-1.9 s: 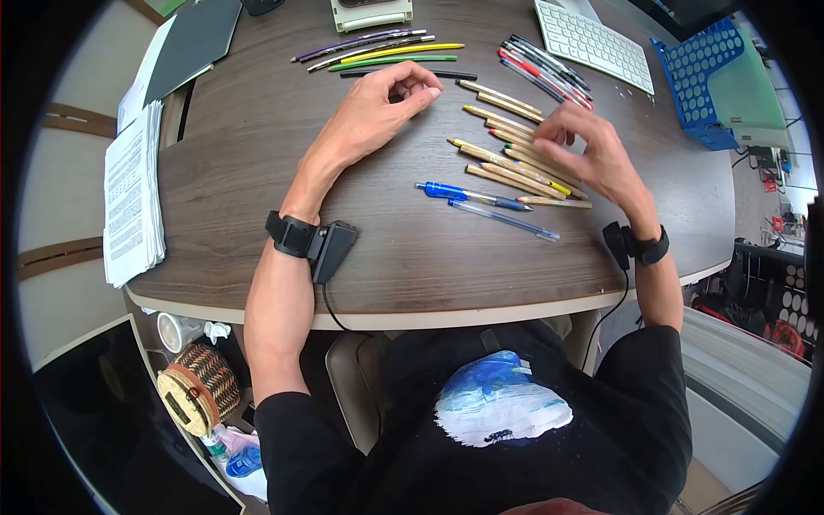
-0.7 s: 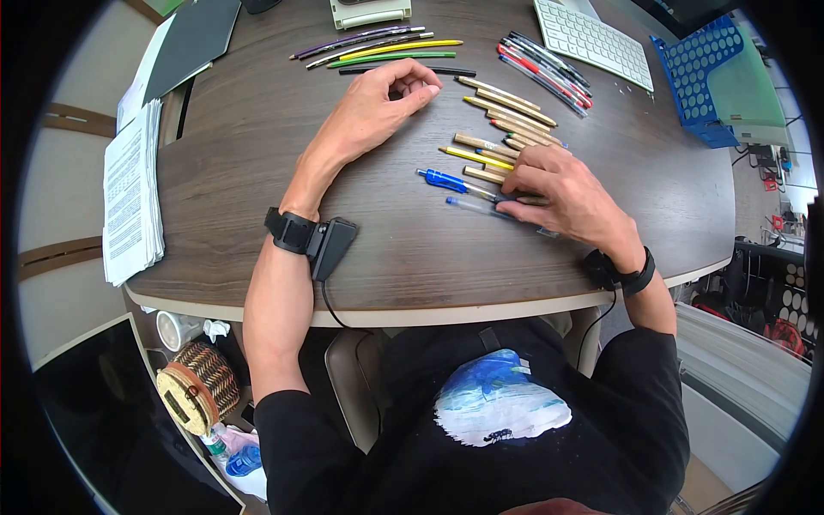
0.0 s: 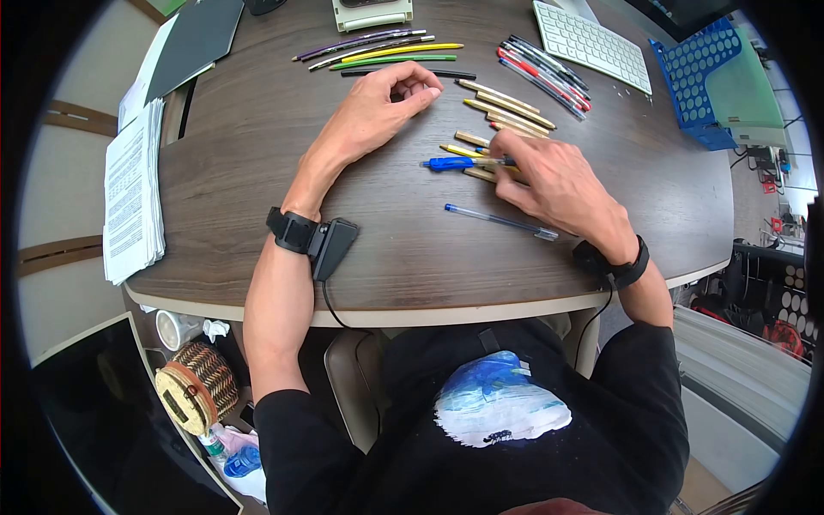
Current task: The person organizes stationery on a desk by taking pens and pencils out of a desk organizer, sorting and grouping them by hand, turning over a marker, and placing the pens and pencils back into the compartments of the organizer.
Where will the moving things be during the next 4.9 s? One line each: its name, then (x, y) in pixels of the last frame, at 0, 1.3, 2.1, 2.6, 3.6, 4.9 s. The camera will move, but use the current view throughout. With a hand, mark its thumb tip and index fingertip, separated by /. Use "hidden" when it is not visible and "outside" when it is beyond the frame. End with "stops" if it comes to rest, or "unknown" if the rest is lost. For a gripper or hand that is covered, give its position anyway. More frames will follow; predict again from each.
blue retractable pen: (479, 162) (366, 28) (366, 66) stops
clear ballpoint pen with blue end: (502, 221) (502, 221) (497, 219) (441, 41) (398, 73) (398, 73)
yellow pencil: (487, 158) (381, 54) (390, 47) stops
bunch of natural wood pencils: (505, 126) (505, 126) (505, 126) (505, 126) (505, 126) (561, 171)
left hand: (438, 96)/(433, 93) (429, 89)/(428, 91) (428, 89)/(430, 82) (425, 91)/(431, 85) (423, 88)/(430, 79) (493, 165)/(492, 149)
right hand: (507, 176)/(510, 158) (366, 40)/(382, 29) (520, 231)/(529, 215) (474, 65)/(479, 51) (544, 174)/(528, 117) (579, 112)/(558, 117)

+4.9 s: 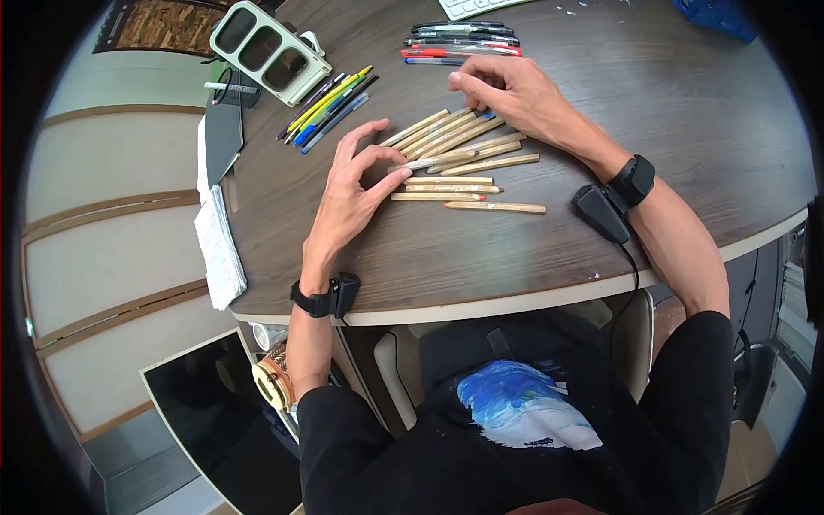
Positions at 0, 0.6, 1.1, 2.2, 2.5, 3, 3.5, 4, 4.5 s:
bunch of natural wood pencils: (457, 157) (477, 158) (457, 167) (432, 174) (423, 168) (416, 179) (404, 190) stops
left hand: (404, 176)/(399, 162) (493, 241)/(487, 124) (468, 211)/(458, 130) (464, 227)/(411, 121) (445, 185)/(398, 114) (435, 189)/(387, 127) (352, 314)/(332, 292) (319, 393)/(306, 398) (340, 404)/(324, 415)
right hand: (454, 81)/(459, 92) (458, 81)/(462, 87) (447, 136)/(444, 102) (452, 215)/(412, 135) (444, 214)/(399, 137) (442, 217)/(389, 150) (443, 217)/(391, 164) (443, 208)/(394, 161) unknown

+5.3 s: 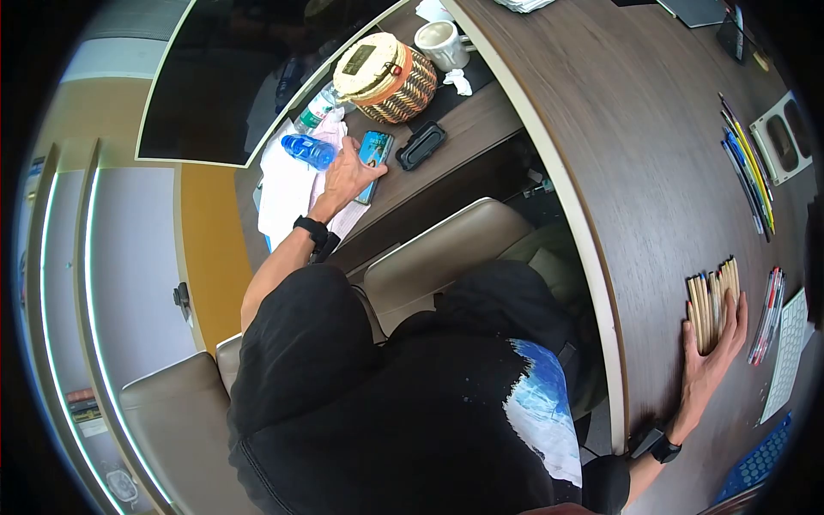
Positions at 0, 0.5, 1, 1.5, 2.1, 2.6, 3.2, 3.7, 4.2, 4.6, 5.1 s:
bunch of natural wood pencils: (712, 301) (716, 305) (720, 309) (713, 314) (715, 296) (717, 284) (714, 289) (717, 284) (774, 287) (753, 345) (751, 365)
left hand: (384, 167)/(354, 146) (384, 167)/(356, 146) (461, 140)/(445, 132) (684, 309)/(741, 303) (696, 291)/(734, 298) (696, 285)/(732, 284) (693, 285)/(727, 293) (698, 279)/(730, 288) (783, 312)/(781, 293) (746, 380)/(760, 363) (740, 388)/(752, 380)

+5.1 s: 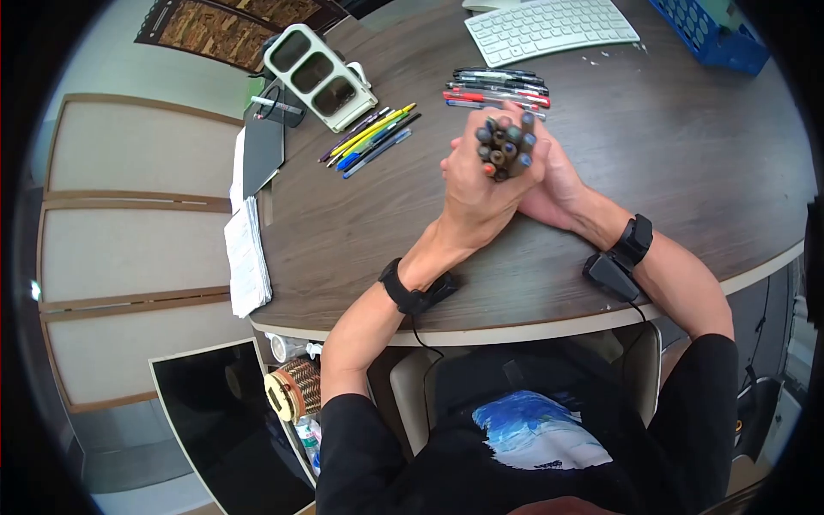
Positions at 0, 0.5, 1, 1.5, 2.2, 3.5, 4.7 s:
bunch of natural wood pencils: (503, 148) (506, 165) (498, 167) (515, 137) (507, 141) (446, 138) (334, 102)
left hand: (539, 155)/(518, 140) (549, 153)/(524, 133) (540, 164)/(519, 149) (547, 149)/(524, 129) (528, 133)/(507, 117) (296, 156)/(306, 161) (298, 161)/(303, 165)
right hand: (514, 103)/(471, 132) (515, 104)/(469, 135) (510, 109)/(471, 140) (509, 108)/(455, 140) (511, 109)/(471, 121) (421, 168)/(438, 166) (322, 96)/(335, 116)

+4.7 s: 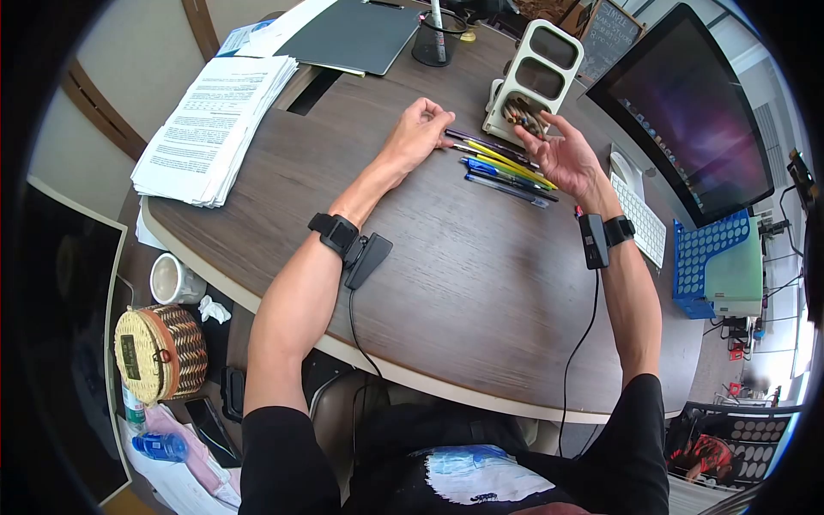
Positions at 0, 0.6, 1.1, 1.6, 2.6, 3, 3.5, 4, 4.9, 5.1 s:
bunch of red and black gel pens: (603, 236) (603, 236) (598, 233) (595, 232) (586, 237) (597, 205) (578, 220) (578, 160) (548, 100) (544, 94)
right hand: (544, 113)/(518, 128) (632, 208)/(621, 207) (601, 254)/(614, 226) (599, 248)/(605, 229) (589, 224)/(563, 203) (594, 178)/(594, 196) (546, 207)/(549, 221) (564, 148)/(564, 158) (560, 82)/(519, 89) (557, 86)/(522, 96)

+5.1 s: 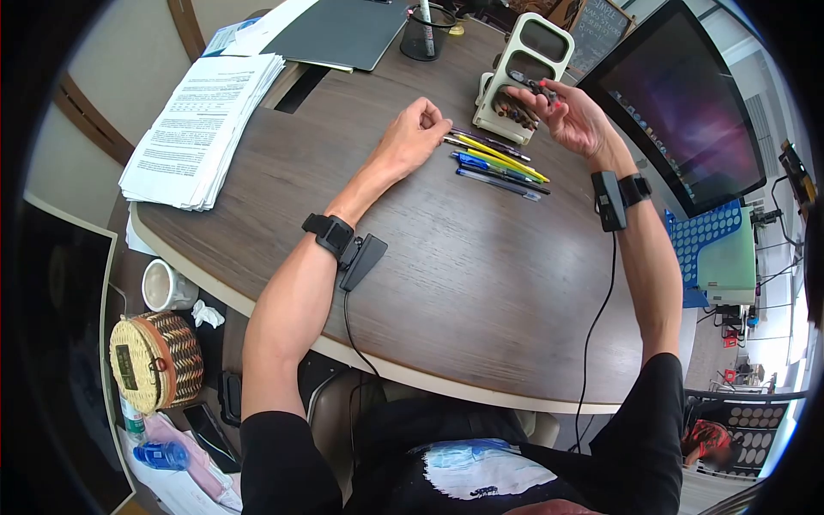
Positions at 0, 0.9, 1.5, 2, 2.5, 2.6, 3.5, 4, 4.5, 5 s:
blue retractable pen: (492, 166) (492, 166) (492, 166) (497, 174) (553, 83) (565, 71) hidden hidden hidden hidden
clear ballpoint pen with blue end: (500, 184) (500, 184) (500, 184) (500, 184) (500, 184) (500, 184) (500, 184) (511, 185) (519, 193) (534, 193)
yellow pencil: (505, 156) (505, 156) (505, 156) (505, 156) (505, 156) (505, 156) (505, 156) (507, 172) (513, 188) (525, 182)
bunch of painted colored pencils: (496, 153) (496, 153) (496, 153) (496, 153) (496, 153) (496, 153) (493, 156) (510, 174) (515, 185) (524, 181)
right hand: (548, 79)/(513, 89) (563, 92)/(535, 106) (501, 184)/(499, 135) (512, 186)/(514, 173) (572, 108)/(573, 97) (580, 85)/(583, 77) (496, 201)/(498, 146) (515, 195)/(512, 162) (525, 208)/(528, 181) (529, 206)/(538, 187)

